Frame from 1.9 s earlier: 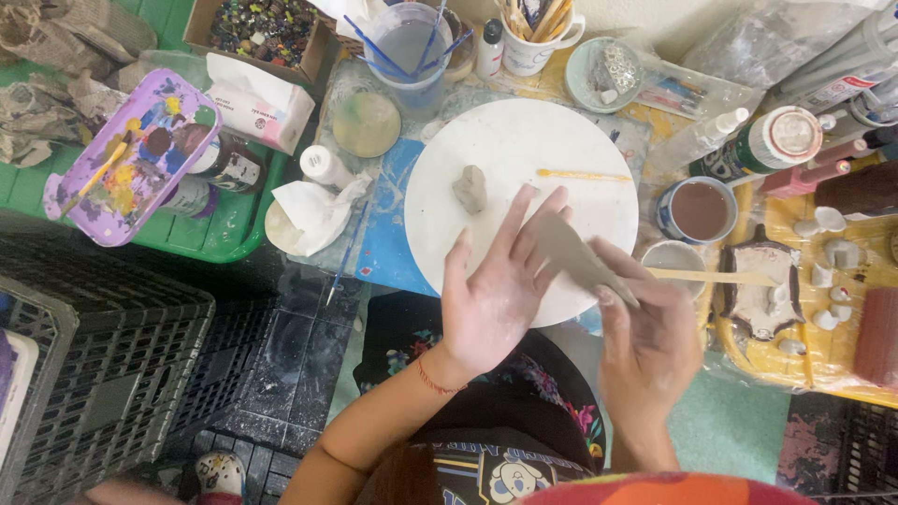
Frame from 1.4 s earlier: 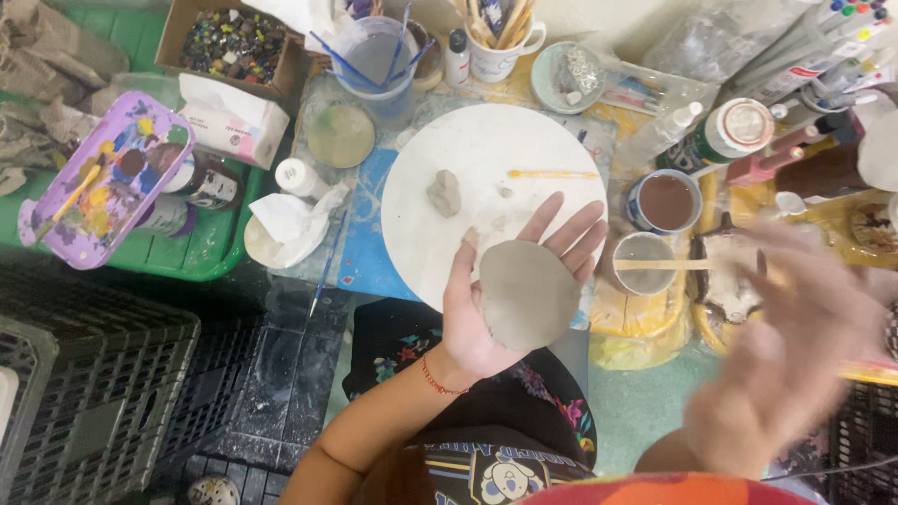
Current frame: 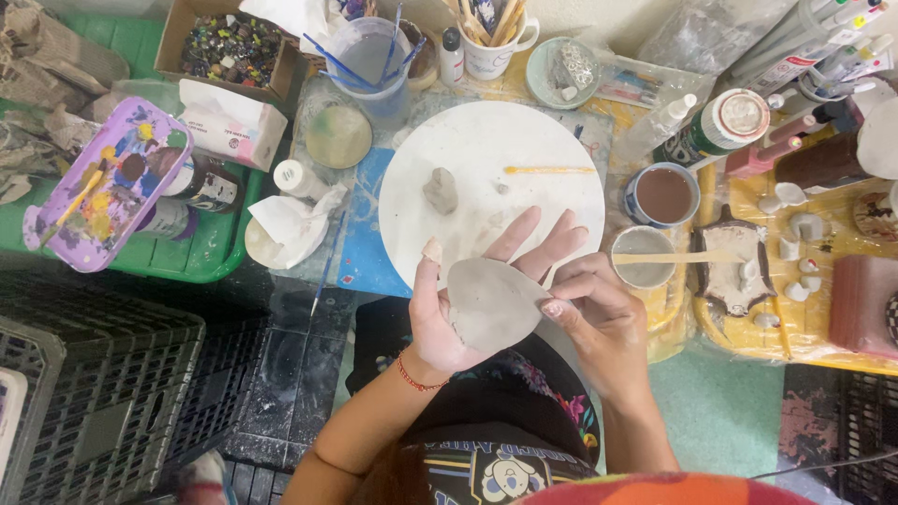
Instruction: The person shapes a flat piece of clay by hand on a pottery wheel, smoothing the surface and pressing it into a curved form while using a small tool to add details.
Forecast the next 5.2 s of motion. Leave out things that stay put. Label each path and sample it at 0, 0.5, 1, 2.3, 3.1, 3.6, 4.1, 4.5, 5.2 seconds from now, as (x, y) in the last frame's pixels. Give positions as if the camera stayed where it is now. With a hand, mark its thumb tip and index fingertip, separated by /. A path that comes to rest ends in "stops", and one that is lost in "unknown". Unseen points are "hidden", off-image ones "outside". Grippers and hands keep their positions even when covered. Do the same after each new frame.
flat gray clay disc: (494, 304) (494, 307) (488, 298) (474, 290) (495, 276) (537, 252) (531, 279) (530, 275) (520, 286)
left hand: (428, 238)/(538, 209) (426, 240)/(538, 214) (414, 238)/(516, 192) (388, 241)/(493, 184) (426, 228)/(517, 180) (482, 222)/(566, 206) (458, 248)/(557, 197) (521, 269)/(564, 204) (525, 278)/(566, 232)
right hand: (540, 307)/(547, 302) (538, 311)/(544, 298) (535, 316)/(548, 278) (533, 319)/(537, 272) (549, 280)/(547, 274) (544, 287)/(560, 282) (581, 298)/(587, 266) (575, 288)/(577, 288) (555, 283)/(559, 273)

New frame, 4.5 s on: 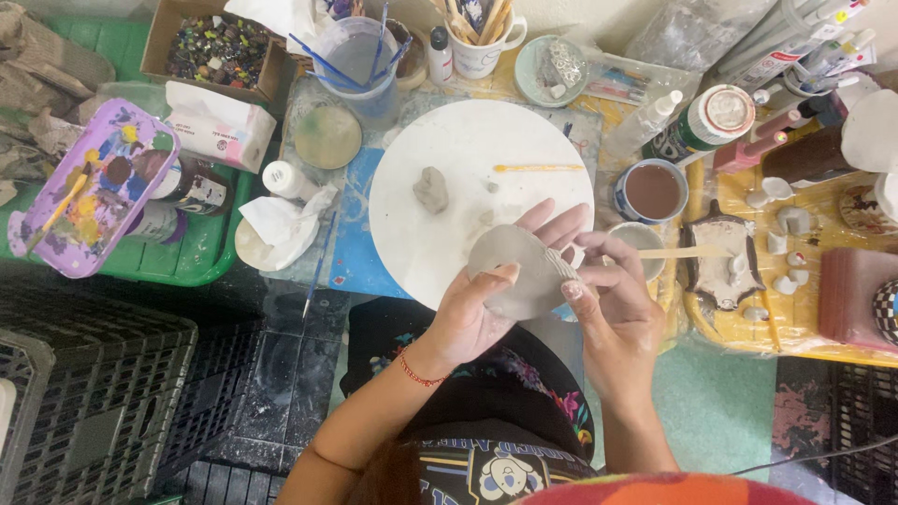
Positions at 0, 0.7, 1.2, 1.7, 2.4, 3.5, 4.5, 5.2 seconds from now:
flat gray clay disc: (521, 272) (511, 283) (515, 279) (513, 295) (510, 295) (511, 282) (508, 277) (533, 259)
left hand: (511, 266)/(554, 202) (515, 275)/(556, 229) (540, 291)/(542, 275) (544, 305)/(541, 290) (540, 302)/(536, 292) (539, 294)/(540, 279) (526, 282)/(532, 264) (482, 263)/(521, 239)
right hand: (566, 285)/(568, 285) (546, 280)/(550, 271) (552, 297)/(571, 281) (553, 303)/(566, 284) (548, 301)/(570, 279) (558, 290)/(561, 282) (564, 283)/(554, 278) (574, 287)/(594, 227)

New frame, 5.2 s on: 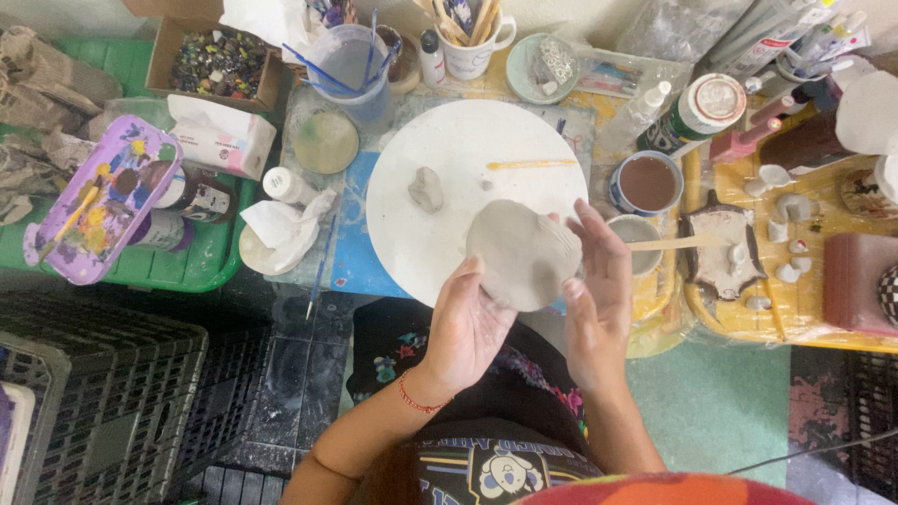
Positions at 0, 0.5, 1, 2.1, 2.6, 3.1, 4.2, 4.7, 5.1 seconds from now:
flat gray clay disc: (522, 255) (534, 256) (528, 265) (520, 269) (503, 264) (508, 267) (521, 287) (505, 269) (506, 273)
left hand: (472, 261)/(511, 236) (445, 278)/(537, 223) (493, 279)/(538, 208) (490, 278)/(527, 227) (497, 278)/(486, 232) (495, 271)/(500, 235) (464, 229)/(560, 205) (447, 230)/(525, 192) (444, 234)/(514, 183)
right hand: (562, 282)/(581, 222) (521, 304)/(530, 267) (516, 314)/(514, 278) (507, 316)/(506, 291) (539, 296)/(533, 255) (538, 286)/(551, 267) (552, 285)/(565, 265) (661, 210)/(661, 188) (627, 202)/(642, 184)

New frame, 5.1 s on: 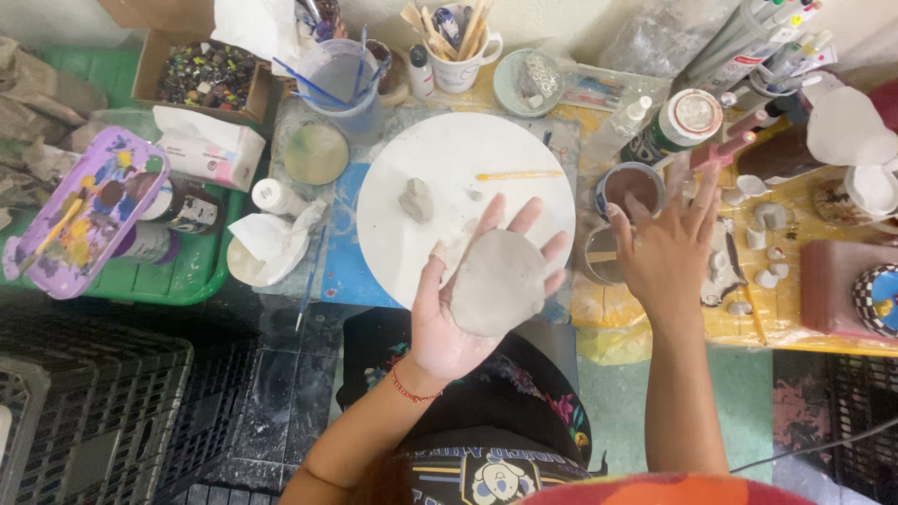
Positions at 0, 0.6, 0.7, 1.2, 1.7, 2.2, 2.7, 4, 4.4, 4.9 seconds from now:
flat gray clay disc: (498, 282) (519, 309) (516, 307) (507, 299) (508, 294) (512, 300) (514, 303) (498, 291) (499, 293) (492, 294)
left hand: (437, 244)/(504, 194) (448, 259)/(544, 220) (446, 256)/(545, 221) (438, 241)/(534, 213) (438, 242)/(531, 207) (442, 249)/(545, 224) (426, 255)/(555, 234) (412, 233)/(517, 199) (407, 238)/(515, 195) (398, 241)/(499, 188)
right hand: (614, 211)/(628, 193) (481, 361)/(491, 298) (478, 354)/(492, 292) (489, 368)/(498, 298) (482, 367)/(495, 299) (481, 358)/(493, 290) (497, 366)/(504, 300) (655, 226)/(667, 194) (615, 209)/(624, 203) (527, 387)/(538, 325)

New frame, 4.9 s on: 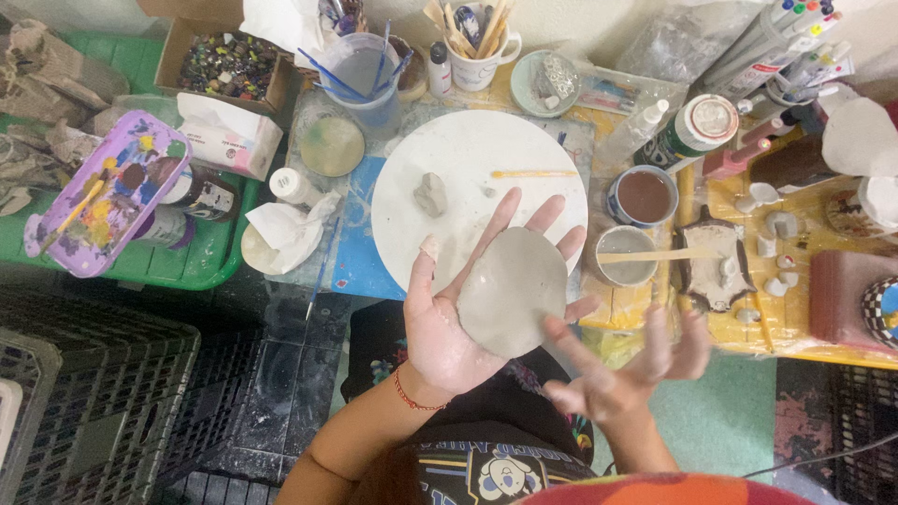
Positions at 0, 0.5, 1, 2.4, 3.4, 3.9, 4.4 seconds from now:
left hand: (422, 235)/(523, 188) (414, 239)/(503, 183) (414, 237)/(503, 184) (434, 262)/(527, 210) (412, 252)/(502, 193) (412, 254)/(500, 196) (417, 254)/(505, 201)
right hand: (540, 388)/(552, 327) (520, 387)/(528, 322) (509, 390)/(524, 325) (555, 332)/(557, 317) (541, 332)/(545, 320) (532, 330)/(544, 312) (540, 319)/(552, 314)

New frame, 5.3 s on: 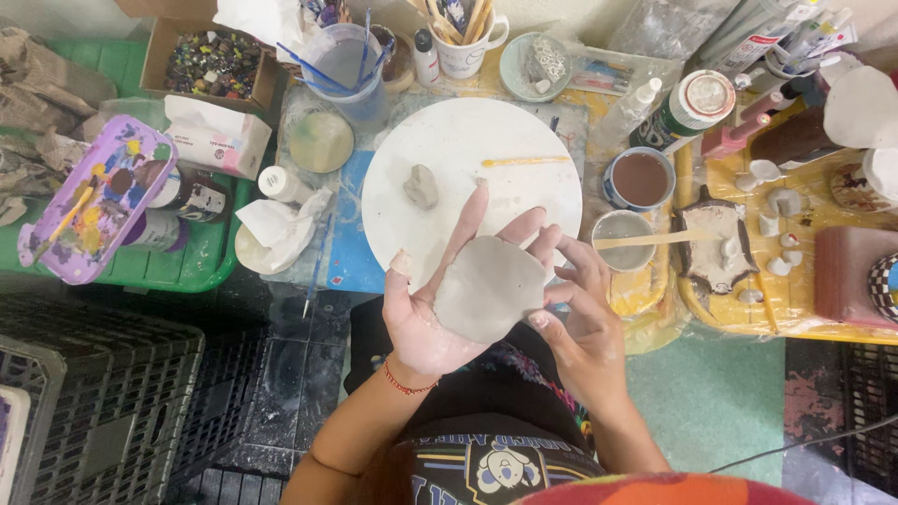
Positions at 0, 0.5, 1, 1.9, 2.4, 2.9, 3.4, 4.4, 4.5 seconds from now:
flat gray clay disc: (490, 289) (490, 288) (494, 289) (489, 290) (508, 281) (546, 266) (535, 265) (513, 263) (512, 263)
left hand: (396, 246)/(487, 186) (395, 248)/(485, 184) (400, 250)/(489, 191) (393, 247)/(483, 187) (421, 257)/(497, 190) (491, 226)/(563, 202) (481, 240)/(546, 218) (449, 230)/(523, 190) (449, 229)/(519, 185)
right hand: (527, 312)/(532, 304) (520, 329)/(529, 317) (519, 324)/(535, 314) (514, 335)/(523, 322) (542, 303)/(551, 304) (527, 348)/(552, 299) (486, 276)/(499, 187) (596, 256)/(568, 220) (561, 279)/(557, 244)

